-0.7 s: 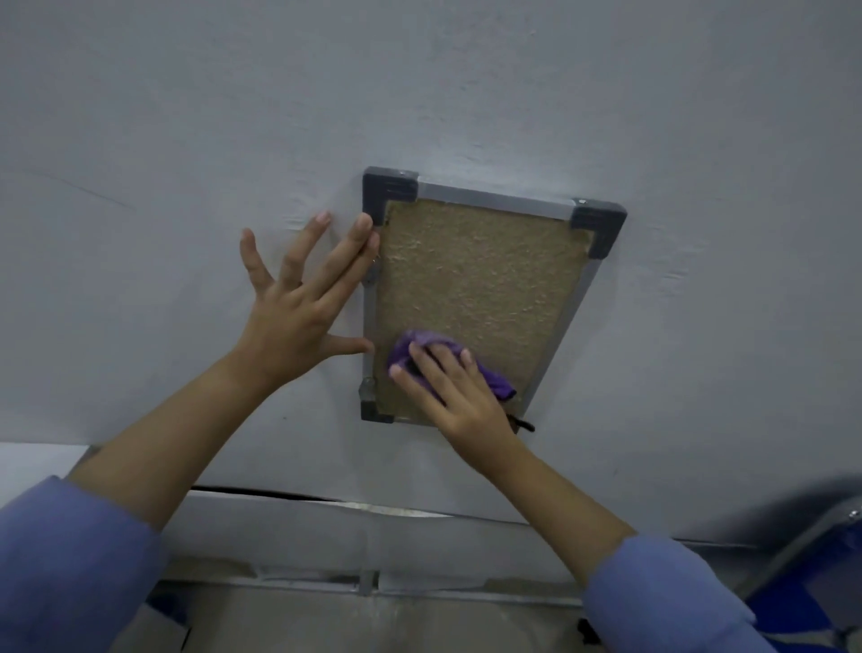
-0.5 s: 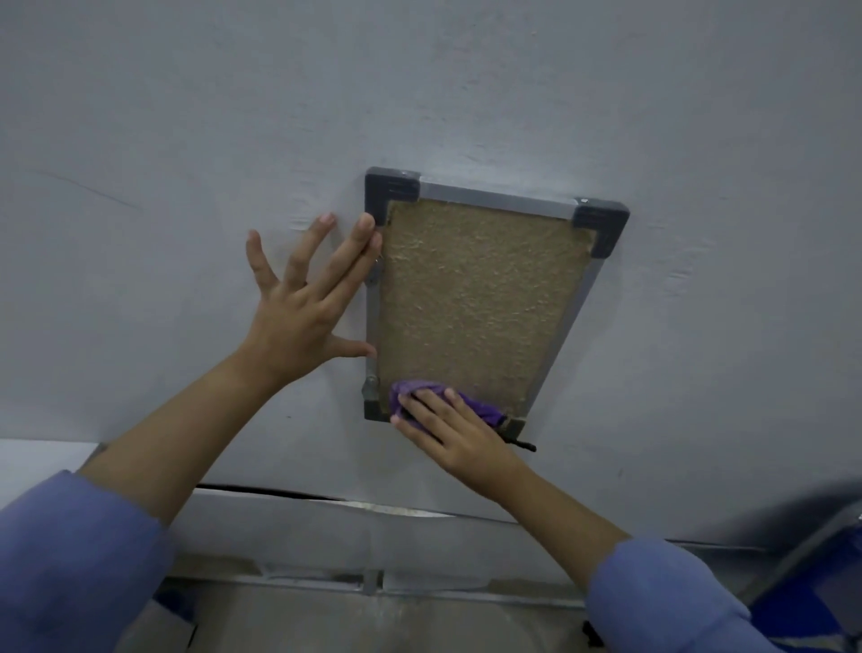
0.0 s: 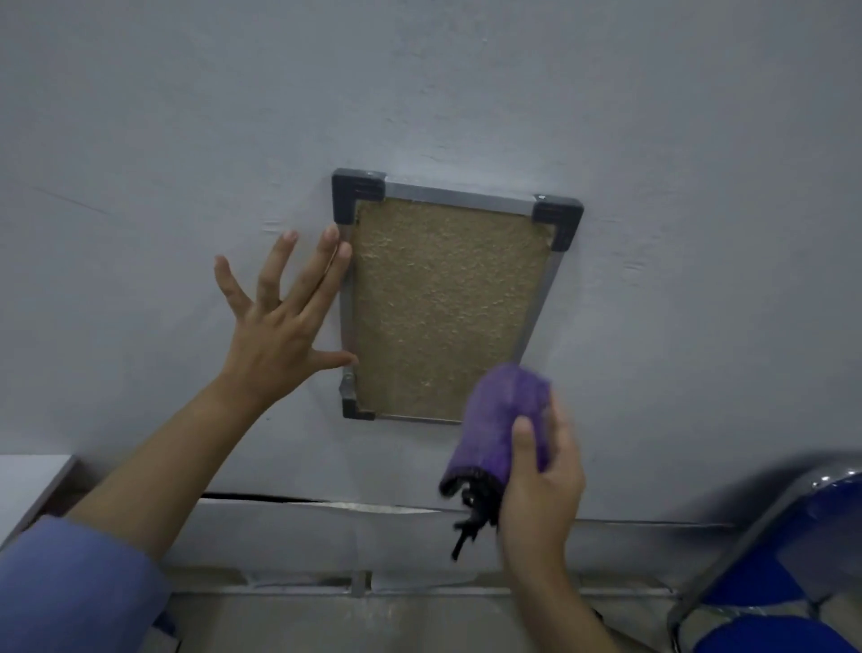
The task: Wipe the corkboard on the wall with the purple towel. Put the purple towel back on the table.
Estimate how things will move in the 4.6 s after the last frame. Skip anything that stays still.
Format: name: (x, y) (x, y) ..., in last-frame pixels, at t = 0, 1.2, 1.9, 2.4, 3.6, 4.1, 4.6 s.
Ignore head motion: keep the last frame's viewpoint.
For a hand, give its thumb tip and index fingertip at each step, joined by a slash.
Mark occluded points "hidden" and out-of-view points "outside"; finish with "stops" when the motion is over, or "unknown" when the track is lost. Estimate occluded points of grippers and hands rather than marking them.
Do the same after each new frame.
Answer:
purple towel with black trim: (498, 434) (393, 526) (202, 598) outside outside outside outside
left hand: (349, 356)/(333, 239) (337, 461)/(368, 478) (183, 546)/(123, 543) outside outside outside outside
right hand: (520, 412)/(555, 385) (408, 492)/(394, 460) (242, 539)/(245, 528) (40, 473)/(32, 449) outside outside outside

